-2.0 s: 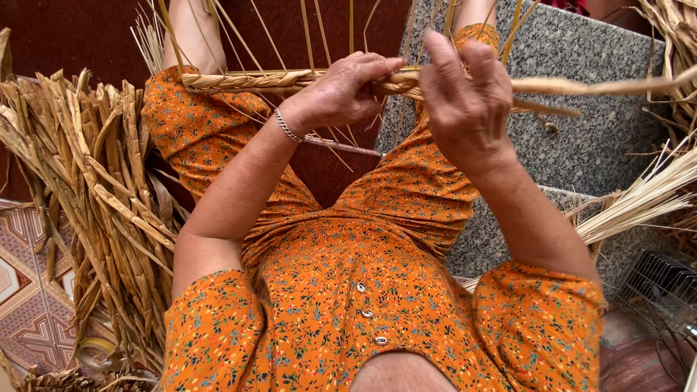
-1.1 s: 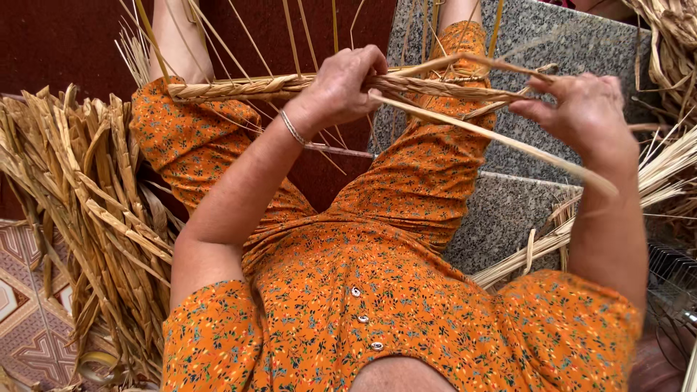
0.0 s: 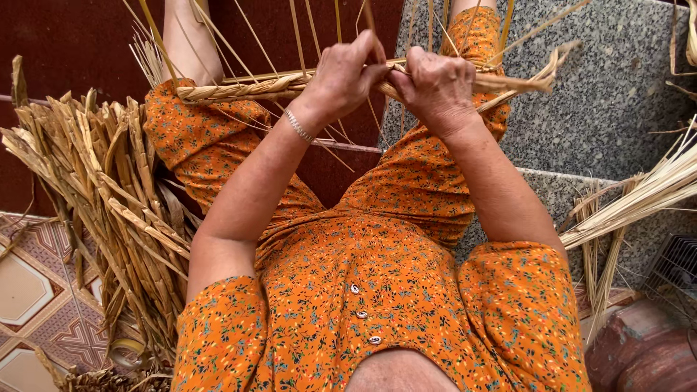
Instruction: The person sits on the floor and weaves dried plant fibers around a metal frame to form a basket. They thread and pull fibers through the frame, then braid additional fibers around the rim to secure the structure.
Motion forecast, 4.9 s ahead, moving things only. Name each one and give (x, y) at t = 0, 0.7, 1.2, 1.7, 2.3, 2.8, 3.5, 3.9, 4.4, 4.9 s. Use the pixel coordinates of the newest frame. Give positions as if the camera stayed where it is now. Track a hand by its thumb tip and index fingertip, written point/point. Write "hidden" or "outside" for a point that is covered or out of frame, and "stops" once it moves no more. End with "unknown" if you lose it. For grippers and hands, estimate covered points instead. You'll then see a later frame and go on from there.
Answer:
left hand: (383, 67)/(373, 61) (396, 49)/(400, 50) (407, 89)/(415, 77) (412, 80)/(416, 74) (415, 83)/(409, 74) (414, 85)/(401, 76) (409, 40)/(411, 30) (418, 59)/(425, 51) (432, 109)/(433, 80) (430, 81)/(426, 75)
right hand: (391, 74)/(417, 77) (426, 126)/(443, 118) (448, 49)/(469, 57) (447, 68)/(464, 63) (520, 97)/(524, 108) (424, 67)/(448, 68) (450, 105)/(468, 90) (471, 112)/(479, 102) (485, 95)/(506, 96) (455, 77)/(482, 75)

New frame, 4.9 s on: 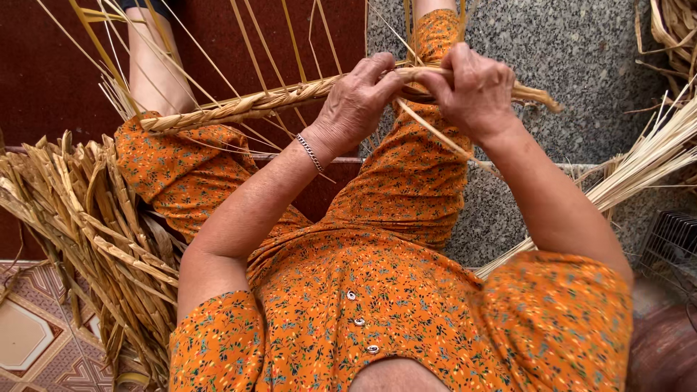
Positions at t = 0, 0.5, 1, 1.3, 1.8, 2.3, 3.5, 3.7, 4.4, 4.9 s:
basket frame with braided fiber rim: (294, 96) (294, 94) (292, 88) (292, 92) (295, 98) (296, 98) (293, 91) (288, 92) (282, 87) (290, 81)
left hand: (398, 87)/(393, 81) (392, 46)/(383, 25) (376, 33)/outside (400, 55)/(410, 40) (410, 87)/(410, 83) (432, 95)/(408, 82) (397, 26)/(397, 1) (389, 20)/(391, 2) (396, 28)/outside (420, 36)/outside
right hand: (424, 79)/(450, 74) (444, 79)/(450, 93) (435, 93)/(443, 79) (459, 95)/(463, 82) (447, 70)/(467, 69) (467, 88)/(489, 97) (449, 101)/(451, 86) (434, 123)/(448, 89) (438, 89)/(452, 71) (424, 38)/(424, 37)

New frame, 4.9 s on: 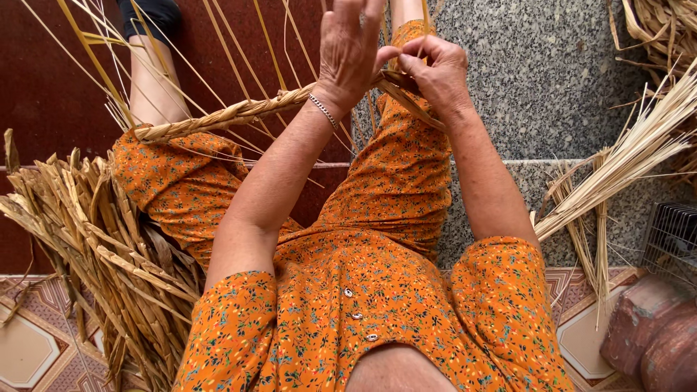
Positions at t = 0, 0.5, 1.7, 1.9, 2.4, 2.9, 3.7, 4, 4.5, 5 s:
left hand: (399, 56)/outside (396, 56)/(391, 56) (392, 75)/(385, 75) (383, 65)/(379, 65) (383, 47)/(382, 33) (403, 92)/(408, 68) (398, 59)/(395, 55) (403, 61)/(380, 6) (412, 71)/(417, 57) (410, 52)/(404, 47)
right hand: (402, 58)/(402, 56) (416, 92)/(429, 91) (400, 75)/(425, 72) (406, 82)/(422, 83) (425, 88)/(426, 76) (423, 66)/(436, 63) (426, 79)/(434, 93) (444, 99)/(460, 84) (477, 51)/(487, 47) (422, 16)/(408, 20)

